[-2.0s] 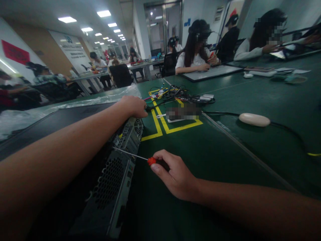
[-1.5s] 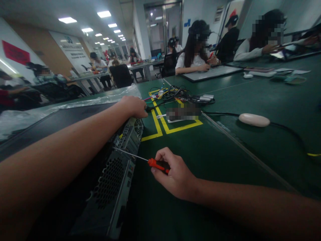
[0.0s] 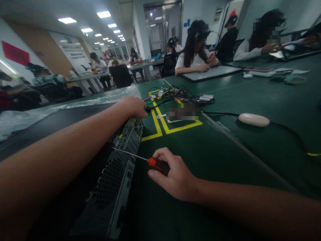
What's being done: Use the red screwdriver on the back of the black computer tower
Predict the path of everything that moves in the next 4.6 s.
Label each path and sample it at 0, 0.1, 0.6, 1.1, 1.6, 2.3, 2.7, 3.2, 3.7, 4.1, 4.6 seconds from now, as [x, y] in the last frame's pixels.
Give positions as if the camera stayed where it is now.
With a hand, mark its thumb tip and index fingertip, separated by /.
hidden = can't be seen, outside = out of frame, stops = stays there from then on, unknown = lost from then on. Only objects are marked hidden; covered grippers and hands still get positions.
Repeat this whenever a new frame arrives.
right hand: [150, 170]/[152, 162] [152, 171]/[156, 163] [151, 168]/[156, 163] [151, 168]/[155, 164] [152, 163]/[151, 167] [150, 169]/[153, 164] stops

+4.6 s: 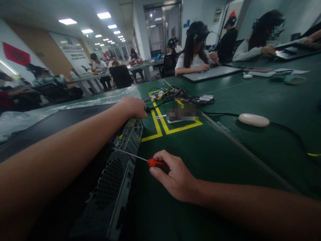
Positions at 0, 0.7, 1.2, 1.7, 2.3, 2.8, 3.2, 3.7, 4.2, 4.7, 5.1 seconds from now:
left hand: [147, 116]/[143, 110] [147, 116]/[143, 109] [146, 116]/[143, 110] [146, 116]/[143, 110] [147, 117]/[144, 109] [146, 107]/[142, 103] [142, 114]/[142, 106] [141, 110]/[141, 104] [140, 110]/[141, 107] stops
right hand: [150, 169]/[152, 167] [149, 170]/[150, 163] [149, 170]/[152, 165] [150, 168]/[151, 165] [150, 170]/[155, 164] [153, 161]/[154, 157] [149, 166]/[154, 159] [152, 166]/[157, 159] [152, 163]/[153, 166] [152, 168]/[157, 163] [152, 167]/[156, 162]

